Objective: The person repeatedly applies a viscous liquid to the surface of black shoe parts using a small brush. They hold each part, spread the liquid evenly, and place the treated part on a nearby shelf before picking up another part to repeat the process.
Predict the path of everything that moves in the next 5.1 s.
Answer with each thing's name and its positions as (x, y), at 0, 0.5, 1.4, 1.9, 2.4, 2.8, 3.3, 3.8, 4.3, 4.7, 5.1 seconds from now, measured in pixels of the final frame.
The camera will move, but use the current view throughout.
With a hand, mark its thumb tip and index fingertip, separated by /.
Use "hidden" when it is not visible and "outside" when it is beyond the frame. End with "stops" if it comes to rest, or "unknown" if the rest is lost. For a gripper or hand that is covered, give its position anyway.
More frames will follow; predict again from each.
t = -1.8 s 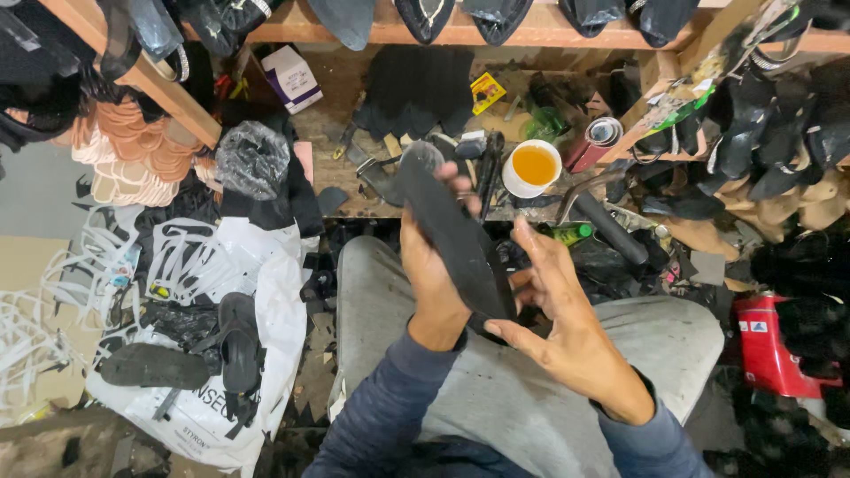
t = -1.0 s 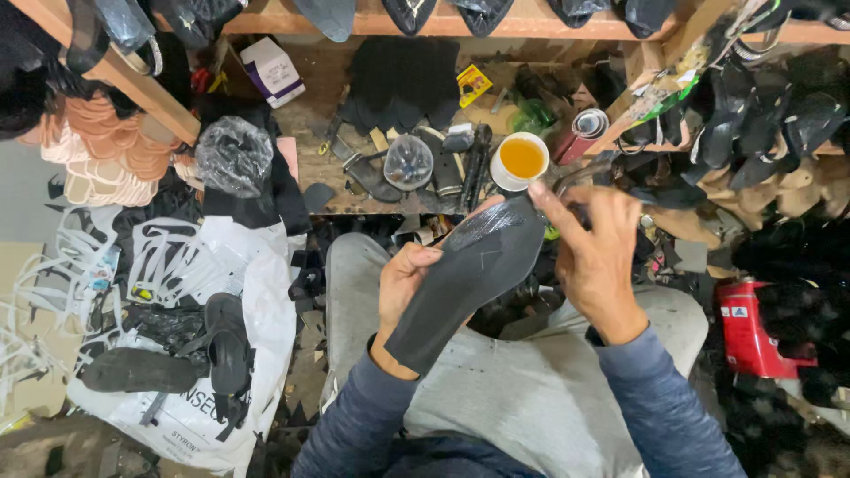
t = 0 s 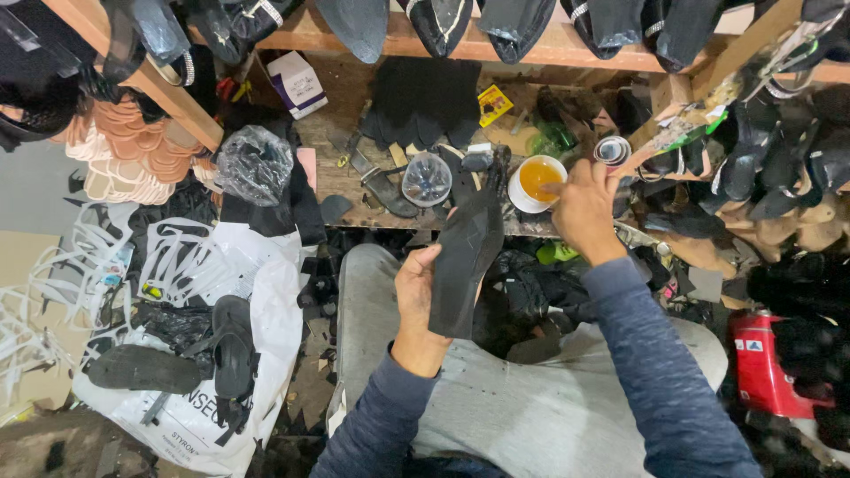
black pointed shoe sole: (465, 263) (496, 245) (505, 241) (482, 244) (475, 308) (470, 306) (484, 303) (483, 301) (454, 313) (461, 348) (472, 352)
left hand: (434, 245)/(459, 218) (456, 231)/(489, 191) (464, 229)/(499, 211) (441, 227)/(475, 172) (443, 264)/(503, 228) (429, 281)/(510, 228) (439, 281)/(512, 217) (427, 258)/(488, 204) (390, 261)/(466, 229) (395, 279)/(481, 256) (433, 308)/(479, 296)
right hand: (563, 202)/(545, 184) (519, 306)/(505, 248) (527, 317)/(482, 288) (510, 373)/(470, 334) (570, 291)/(580, 222) (589, 287)/(563, 256) (565, 310)/(535, 275) (526, 349)/(484, 302) (525, 353)/(457, 327) (551, 317)/(491, 283) (564, 355)/(586, 299)

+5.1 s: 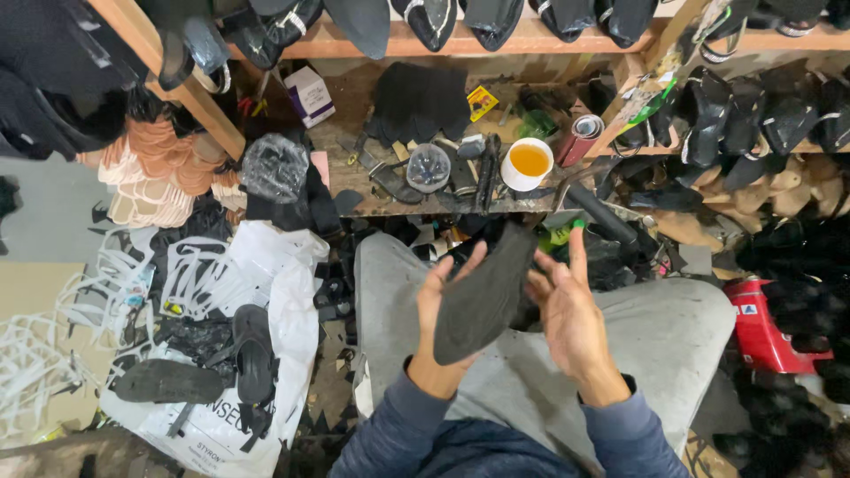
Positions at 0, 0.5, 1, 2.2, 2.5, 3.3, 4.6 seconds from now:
black pointed shoe sole: (483, 295) (611, 259) (702, 106) hidden hidden hidden hidden
black pointed shoe sole: hidden hidden hidden (419, 83) (391, 86) (358, 145) (494, 177)
left hand: (446, 261)/(485, 246) (574, 299)/(587, 273) (697, 138)/(701, 112) (444, 82)/(415, 71) (418, 69)/(392, 49) (353, 151)/(339, 136) (458, 160)/(490, 124)
right hand: (561, 277)/(575, 233) (730, 224)/(734, 195) (749, 210)/(772, 210) (631, 188)/(650, 158) (578, 197)/(594, 159) (543, 174)/(546, 135) (532, 240)/(511, 189)

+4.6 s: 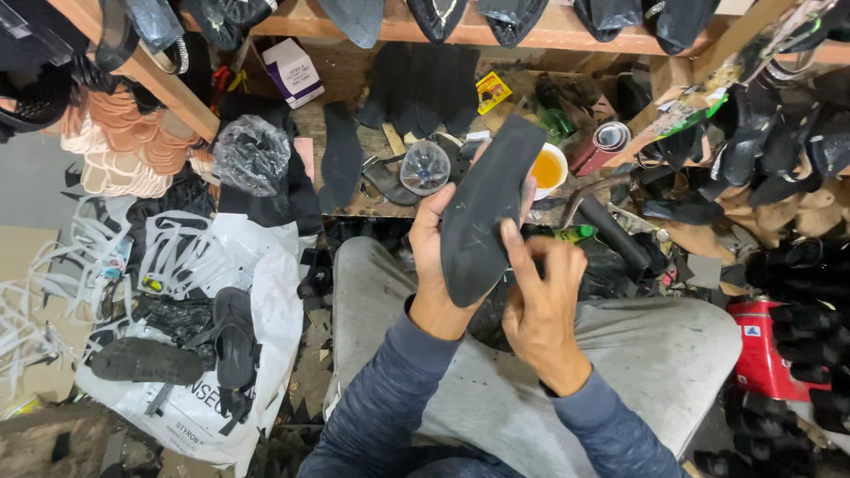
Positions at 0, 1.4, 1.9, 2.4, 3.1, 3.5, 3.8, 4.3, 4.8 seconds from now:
black pointed shoe sole: (486, 210) (455, 283) (452, 254) (444, 235) (477, 212) (478, 215) (454, 209) (434, 273) (433, 291)
left hand: (444, 187)/(487, 144) (425, 261)/(491, 218) (421, 248)/(465, 185) (415, 228)/(438, 201) (443, 219)/(464, 172) (443, 227)/(470, 180) (425, 223)/(446, 168) (402, 223)/(461, 188) (391, 254)/(476, 201)
right hand: (525, 285)/(504, 230) (565, 257)/(541, 223) (517, 285)/(483, 255) (547, 208)/(527, 174) (503, 288)/(485, 236) (524, 280)/(488, 232) (488, 330)/(439, 300) (532, 284)/(527, 202) (567, 259)/(532, 225)

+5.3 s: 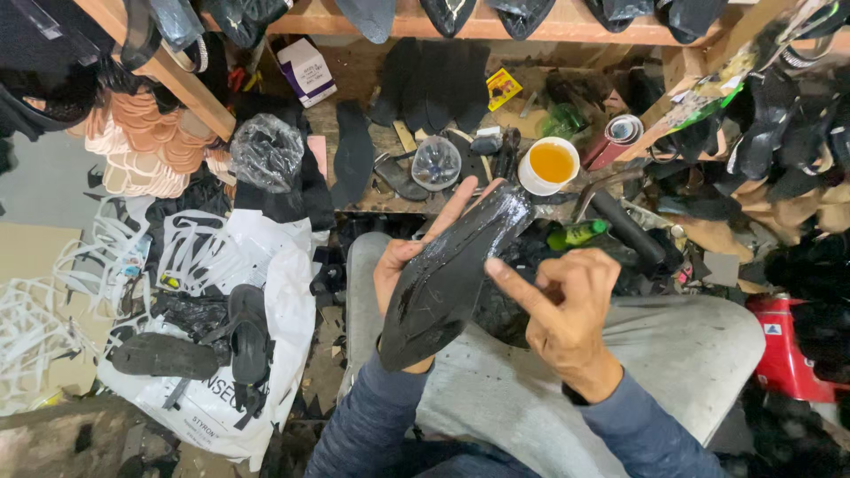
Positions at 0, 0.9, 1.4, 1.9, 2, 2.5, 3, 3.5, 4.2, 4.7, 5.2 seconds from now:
black pointed shoe sole: (452, 276) (466, 265) (480, 272) (506, 279) (536, 288) (760, 170) (734, 123) hidden hidden hidden hidden
black pointed shoe sole: (352, 154) (352, 154) (352, 154) (352, 154) (352, 154) (352, 154) (352, 154) (352, 154) (341, 156) (400, 276) (492, 244)
left hand: (411, 248)/(483, 180) (423, 207)/(481, 182) (447, 237)/(497, 196) (490, 239)/(537, 230) (517, 246)/(563, 247) (745, 155)/(761, 151) (761, 65)/(750, 66) (576, 203)/(580, 172) (359, 141)/(336, 117) (370, 252)/(409, 212) (462, 225)/(514, 175)
right hand: (540, 279)/(500, 251) (521, 283)/(465, 249) (539, 290)/(479, 264) (705, 239)/(736, 187) (736, 247)/(801, 210) (773, 265)/(840, 263) (775, 264)/(827, 257) (759, 239)/(815, 225) (604, 221)/(610, 177) (570, 193)/(554, 168) (567, 273)/(550, 224)

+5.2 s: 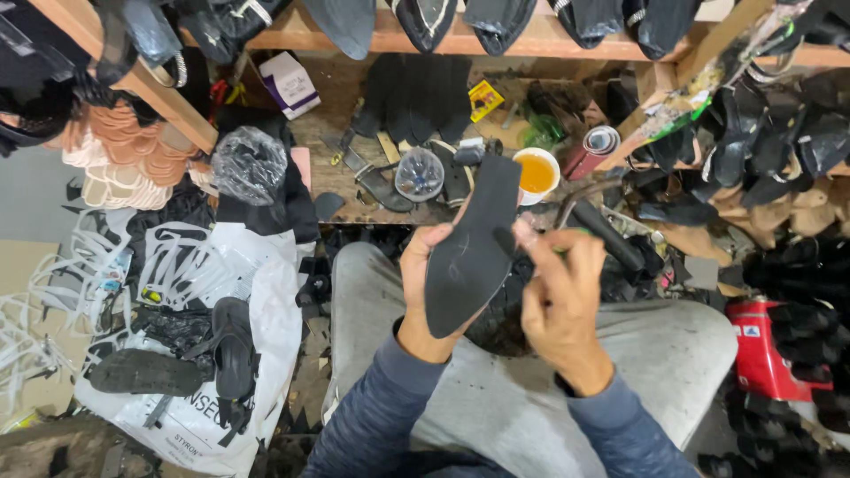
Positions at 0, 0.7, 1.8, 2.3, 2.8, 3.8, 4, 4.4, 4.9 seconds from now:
black pointed shoe sole: (474, 248) (479, 231) (457, 287) (456, 265) (439, 257) (485, 225) (479, 221) (440, 234) (439, 296)
left hand: (441, 229)/(492, 179) (446, 227)/(486, 166) (407, 268)/(487, 217) (402, 262)/(467, 193) (397, 247)/(424, 225) (435, 228)/(468, 175) (430, 219)/(462, 178) (374, 224)/(408, 182) (388, 266)/(473, 221)
right hand: (546, 276)/(528, 226) (533, 303)/(495, 260) (577, 265)/(550, 233) (528, 281)/(493, 245) (548, 203)/(528, 164) (522, 287)/(478, 242) (497, 307)/(448, 281) (470, 348)/(494, 241) (553, 266)/(524, 225)

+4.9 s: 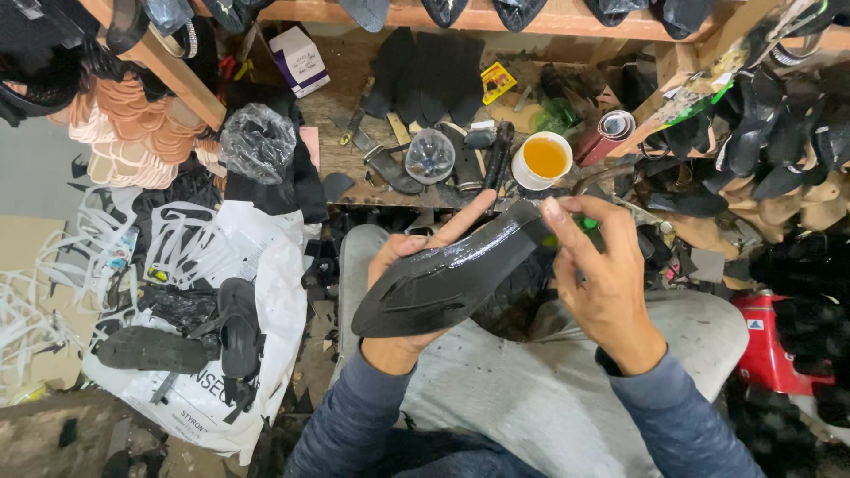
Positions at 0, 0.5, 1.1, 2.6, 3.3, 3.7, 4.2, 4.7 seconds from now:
black pointed shoe sole: (452, 276) (442, 271) (463, 244) (460, 262) (489, 266) (619, 254) (830, 114) (818, 119)
left hand: (406, 240)/(492, 197) (398, 249)/(489, 193) (409, 235)/(478, 161) (419, 244)/(481, 176) (456, 239)/(513, 195) (600, 216)/(639, 225) (800, 86)/(827, 85) (721, 193)/(735, 189)
right hand: (570, 246)/(544, 202) (579, 241)/(532, 230) (528, 277)/(487, 236) (545, 249)/(481, 228) (636, 224)/(618, 166) (755, 248)/(835, 237) (771, 242)/(819, 237) (765, 232)/(813, 224)

